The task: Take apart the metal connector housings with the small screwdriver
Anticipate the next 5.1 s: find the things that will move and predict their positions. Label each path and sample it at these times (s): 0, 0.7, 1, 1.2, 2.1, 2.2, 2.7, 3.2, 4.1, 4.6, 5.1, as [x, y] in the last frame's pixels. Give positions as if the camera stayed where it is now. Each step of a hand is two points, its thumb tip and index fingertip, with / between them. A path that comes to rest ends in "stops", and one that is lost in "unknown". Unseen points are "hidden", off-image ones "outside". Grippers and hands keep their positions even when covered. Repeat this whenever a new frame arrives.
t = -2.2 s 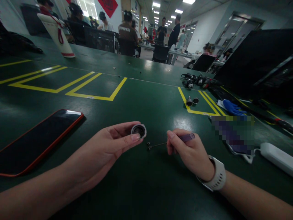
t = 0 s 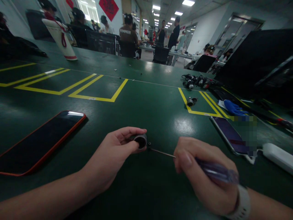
small purple-handled screwdriver: [195, 163] [172, 143] [173, 146] [172, 146] [188, 151] [195, 159] [169, 187] [165, 194] [172, 142] [182, 144] [176, 177]
round metal connector housing: [140, 142] [140, 142] [142, 145] [143, 145] [141, 143] [141, 144] [142, 149] [142, 151] [140, 145] [141, 144] [144, 148]
left hand: [146, 141]/[148, 132] [143, 142]/[146, 132] [146, 146]/[147, 134] [147, 148]/[148, 135] [146, 143]/[146, 132] [146, 144]/[146, 133] [150, 148]/[150, 138] [148, 148]/[151, 142] [145, 145]/[147, 136] [144, 144]/[145, 136] [147, 147]/[150, 139]
right hand: [174, 152]/[176, 174] [162, 134]/[166, 153] [162, 138]/[166, 157] [161, 139]/[165, 156] [179, 141]/[177, 164] [180, 150]/[178, 170] [156, 184]/[158, 197] [157, 192]/[159, 205] [162, 134]/[166, 151] [178, 134]/[177, 151] [163, 175]/[160, 182]

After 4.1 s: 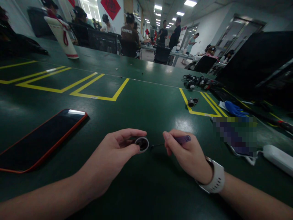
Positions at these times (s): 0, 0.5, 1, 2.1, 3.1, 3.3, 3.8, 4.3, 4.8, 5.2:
small purple-handled screwdriver: [173, 142] [184, 143] [178, 176] [176, 189] [175, 189] [175, 189] [180, 185] [189, 124] [166, 103] [167, 105]
round metal connector housing: [141, 144] [143, 143] [146, 147] [144, 150] [144, 149] [144, 149] [145, 147] [150, 113] [151, 99] [152, 100]
left hand: [147, 144]/[148, 135] [146, 142]/[147, 135] [149, 146]/[151, 138] [144, 147]/[153, 143] [146, 147]/[153, 141] [146, 147]/[153, 142] [147, 146]/[152, 139] [156, 118]/[154, 106] [157, 103]/[155, 94] [157, 105]/[156, 95]
right hand: [163, 134]/[167, 151] [180, 133]/[179, 151] [166, 173]/[162, 180] [164, 183]/[161, 188] [162, 182]/[160, 190] [161, 183]/[159, 189] [168, 183]/[161, 189] [182, 124]/[181, 122] [163, 102]/[161, 105] [163, 103]/[161, 106]

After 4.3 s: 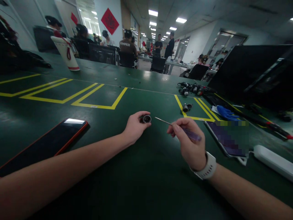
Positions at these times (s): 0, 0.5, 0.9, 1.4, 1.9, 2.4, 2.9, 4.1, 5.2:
small purple-handled screwdriver: [179, 128] [161, 110] [162, 112] [161, 112] [161, 110] stops
round metal connector housing: [146, 119] [148, 106] [149, 107] [149, 108] [147, 106] [148, 106] [148, 106] [150, 109] [150, 109]
left hand: [152, 124]/[150, 113] [153, 110]/[151, 102] [153, 112]/[152, 103] [153, 112]/[152, 103] [153, 110]/[150, 102] [153, 110]/[150, 102] [153, 110]/[151, 103] [153, 114]/[153, 105] [153, 114]/[153, 105]
right hand: [173, 128]/[172, 127] [158, 109]/[156, 112] [158, 110]/[156, 113] [158, 112]/[156, 114] [160, 109]/[158, 111] [161, 108]/[159, 110] [160, 109]/[158, 110] [160, 111]/[158, 113] [164, 110]/[162, 111]

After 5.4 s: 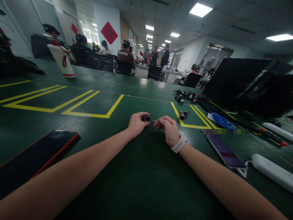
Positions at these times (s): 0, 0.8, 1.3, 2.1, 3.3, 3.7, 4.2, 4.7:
right hand: [160, 120]/[158, 122] [156, 122]/[154, 125] [157, 123]/[154, 125] [158, 122]/[156, 125] [157, 123]/[156, 126] [161, 120]/[159, 123] [159, 122]/[157, 126] [153, 126]/[150, 127]

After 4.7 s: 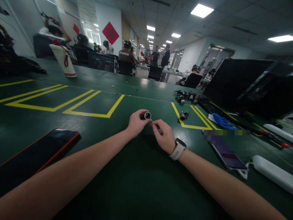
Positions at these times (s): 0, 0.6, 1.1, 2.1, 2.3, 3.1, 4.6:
small purple-handled screwdriver: [156, 125] [156, 124] [156, 123] [162, 120] [169, 113] hidden [156, 158]
round metal connector housing: [147, 116] [146, 114] [146, 115] [155, 122] [165, 115] [195, 112] [189, 124]
round metal connector housing: [182, 117] [182, 117] [182, 117] [182, 117] [182, 117] [182, 117] [145, 168]
left hand: [151, 121]/[150, 113] [151, 119]/[148, 111] [151, 119]/[148, 112] [153, 129]/[161, 118] [157, 128]/[158, 112] [157, 128]/[158, 116] [142, 175]/[153, 160]
right hand: [154, 126]/[151, 127] [153, 125]/[150, 125] [153, 125]/[150, 125] [153, 124]/[157, 118] [163, 115]/[167, 112] [192, 116]/[193, 114] [150, 173]/[146, 165]

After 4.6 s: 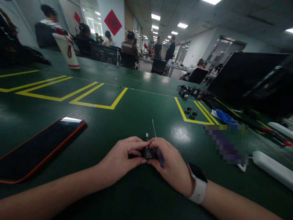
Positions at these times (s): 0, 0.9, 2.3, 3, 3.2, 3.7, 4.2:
small purple-handled screwdriver: [157, 147] [176, 145] [176, 144] [167, 166] [168, 158] [162, 170] [161, 170]
round metal connector housing: [148, 152] [145, 147] [139, 142] [139, 144] [138, 145] stops
left hand: [144, 161]/[155, 149] [138, 156]/[146, 150] [142, 144]/[143, 135] [143, 148]/[142, 137] [142, 149]/[142, 138] [142, 148]/[142, 138] [141, 147]/[144, 138]
right hand: [151, 160]/[149, 152] [167, 149]/[165, 141] [174, 145]/[169, 146] [161, 171]/[155, 166] [162, 162]/[156, 159] [157, 173]/[149, 167] [157, 173]/[147, 167]

